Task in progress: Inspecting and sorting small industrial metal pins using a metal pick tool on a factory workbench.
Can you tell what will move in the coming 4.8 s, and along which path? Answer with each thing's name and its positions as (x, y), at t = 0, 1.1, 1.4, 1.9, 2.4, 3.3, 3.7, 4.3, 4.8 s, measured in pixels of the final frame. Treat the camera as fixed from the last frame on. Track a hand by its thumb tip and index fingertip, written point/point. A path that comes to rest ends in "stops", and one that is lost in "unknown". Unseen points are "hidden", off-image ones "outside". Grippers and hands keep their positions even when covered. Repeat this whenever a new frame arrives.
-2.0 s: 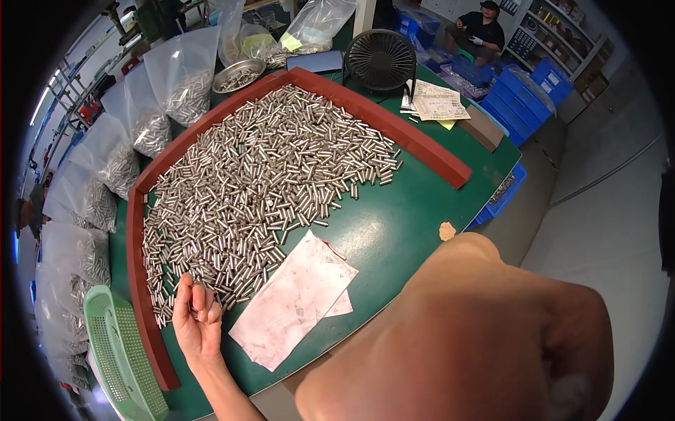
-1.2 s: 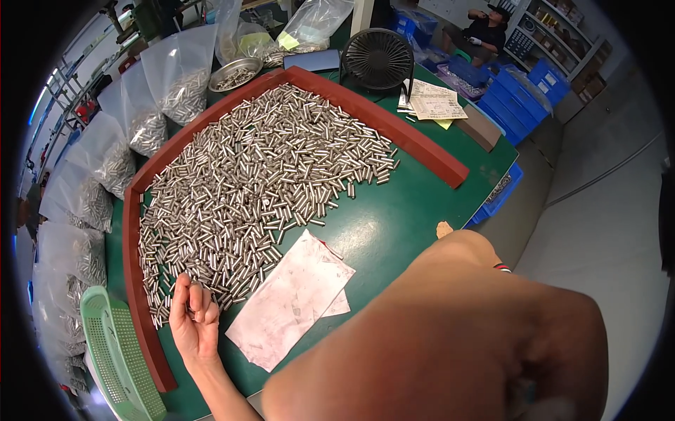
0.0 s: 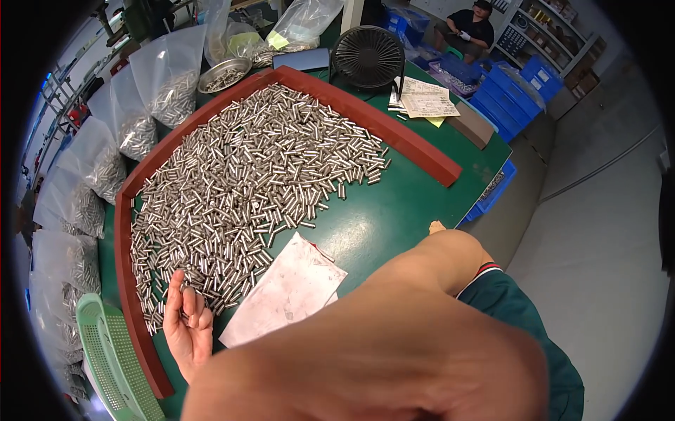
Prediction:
metal pick tool with wrapped handle: hidden hidden hidden hidden (282, 319) (294, 320) (275, 242) (274, 220) (275, 248)
small steel pin: (185, 284) (182, 291) (182, 293) (175, 299) hidden hidden hidden hidden hidden
left hand: (172, 291)/(177, 271) (165, 292)/(172, 287) (171, 295)/(177, 280) (161, 298)/(174, 299) (70, 361)/(69, 358) (161, 264)/(150, 252) (169, 271)/(164, 259) (168, 278)/(162, 266) (173, 274)/(168, 265)
right hand: outside (241, 322)/(268, 332) (254, 285)/(271, 311) (254, 302)/(269, 321) (275, 323)/(286, 327) (306, 367)/(309, 345) (254, 288)/(272, 267) (248, 263)/(268, 248) (251, 269)/(268, 265)

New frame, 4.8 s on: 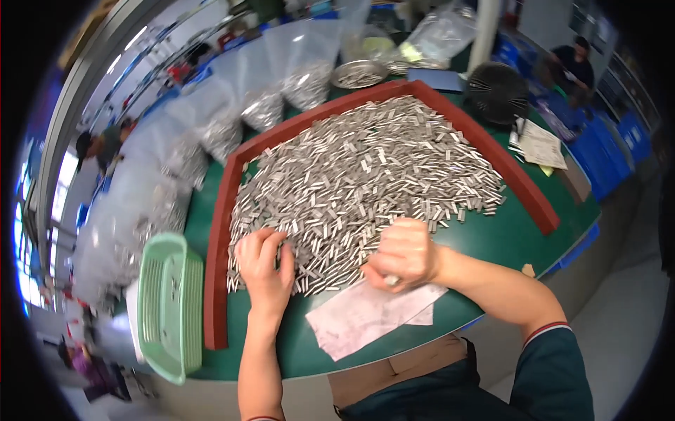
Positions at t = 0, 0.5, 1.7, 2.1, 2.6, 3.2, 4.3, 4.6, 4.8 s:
metal pick tool with wrapped handle: (399, 253) (395, 247) (397, 270) (394, 267) (393, 266) (384, 275) (391, 272) (392, 270) (391, 278)
small steel pin: hidden hidden (365, 290) (367, 290) (365, 290) hidden hidden (328, 243) (330, 260)
left hand: (282, 247)/(281, 238) (299, 259)/(294, 258) (358, 296)/(358, 293) (357, 298)/(357, 295) (357, 297)/(358, 294) (359, 295)/(359, 291) (329, 250)/(328, 240) (323, 248)/(316, 249) (317, 261)/(318, 256)
right hand: (369, 265)/(388, 266) (367, 267)/(385, 271) (393, 241)/(405, 275) (389, 235)/(400, 269) (390, 235)/(400, 267) (379, 253)/(388, 279) (389, 247)/(398, 277) (390, 241)/(399, 274) (384, 252)/(393, 279)

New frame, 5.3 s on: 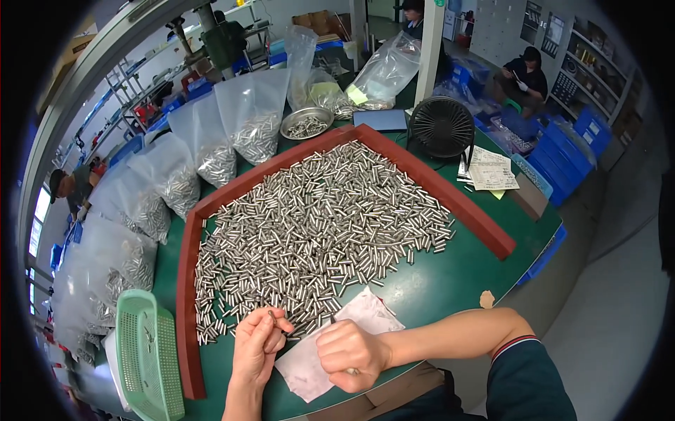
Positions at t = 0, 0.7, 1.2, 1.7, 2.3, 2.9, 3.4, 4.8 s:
metal pick tool with wrapped handle: (342, 346) (346, 332) (350, 325) (346, 332) (345, 322) (353, 315) stops
small steel pin: (272, 317) (274, 327) (264, 329) (263, 329) (258, 320) (268, 313) hidden (287, 324)
left hand: (265, 317)/(277, 315) (270, 329)/(275, 322) (253, 329)/(262, 327) (251, 327)/(260, 319) (255, 322)/(258, 314) (265, 314)/(272, 307) (250, 310)/(263, 326) (282, 327)/(283, 321)
right hand: (328, 375)/(344, 365) (332, 389)/(350, 373) (332, 384)/(352, 370) (325, 368)/(343, 358) (324, 356)/(343, 344) (333, 342)/(352, 332) stops

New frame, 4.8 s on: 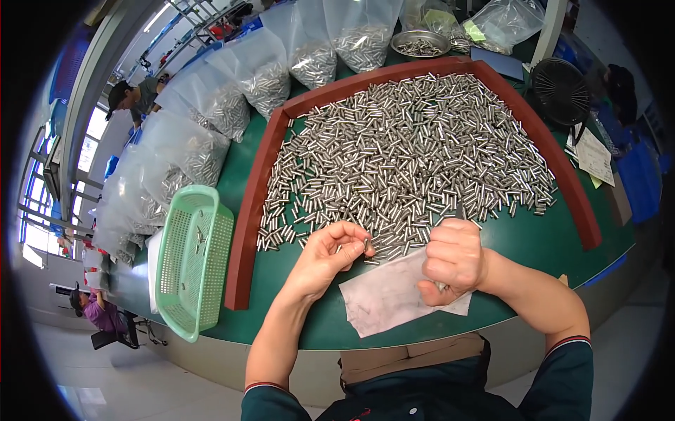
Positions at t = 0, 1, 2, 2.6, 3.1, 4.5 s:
metal pick tool with wrapped handle: (450, 249) hidden (421, 260) (441, 286) (524, 159) (426, 298)
small steel pin: (368, 244) (403, 273) hidden (374, 269) hidden (352, 266)
left hand: (362, 246)/(365, 240) (398, 279)/(391, 278) (396, 277)/(390, 276) (369, 267)/(371, 267) (364, 260)/(363, 267) (356, 254)/(350, 264)

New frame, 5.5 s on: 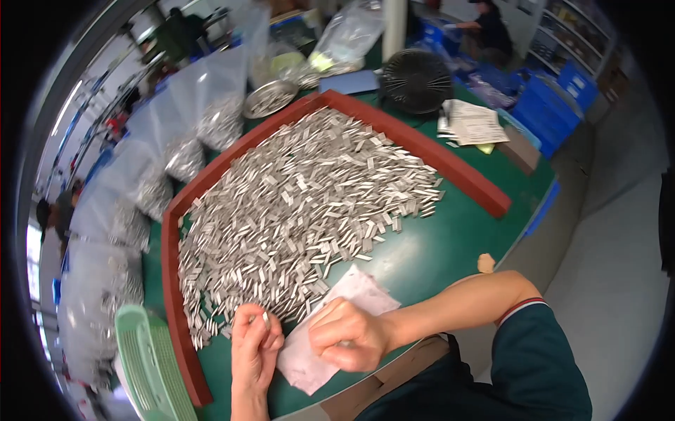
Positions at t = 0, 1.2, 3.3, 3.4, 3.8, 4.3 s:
metal pick tool with wrapped handle: (340, 341) (344, 305) (335, 305) (334, 303) (334, 309) hidden
small steel pin: (265, 316) (296, 315) hidden (325, 324) (324, 327) hidden
left hand: (262, 320)/(258, 312) (285, 320)/(281, 323) unknown
right hand: (329, 351)/(335, 352) (337, 306)/(340, 320) (325, 271)/(346, 303) (325, 270)/(346, 303) (320, 279)/(341, 309) (317, 305)/(336, 325)

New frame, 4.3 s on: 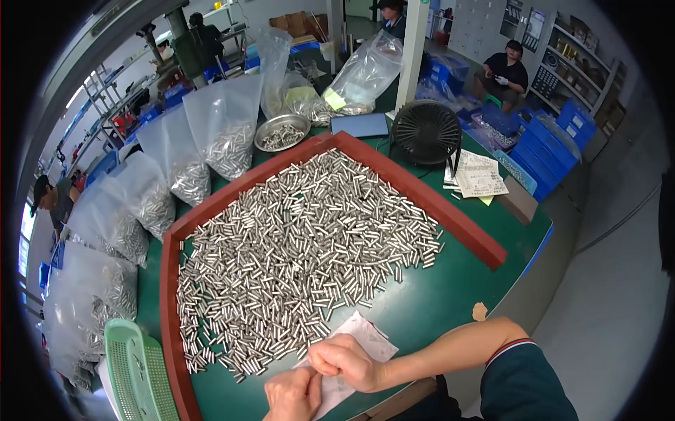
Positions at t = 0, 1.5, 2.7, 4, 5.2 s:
metal pick tool with wrapped handle: hidden (358, 288) (341, 335) (331, 354) (327, 360)
small steel pin: hidden (277, 374) (309, 370) (316, 366) (316, 368)
left hand: (316, 375)/(310, 381) (267, 374)/(268, 366) (298, 377)/(295, 375) (311, 374)/(306, 374) (311, 374)/(307, 374)
right hand: (319, 352)/(335, 370) (343, 251)/(325, 256) (338, 305)/(353, 337) (318, 322)/(339, 349) (317, 335)/(339, 358)

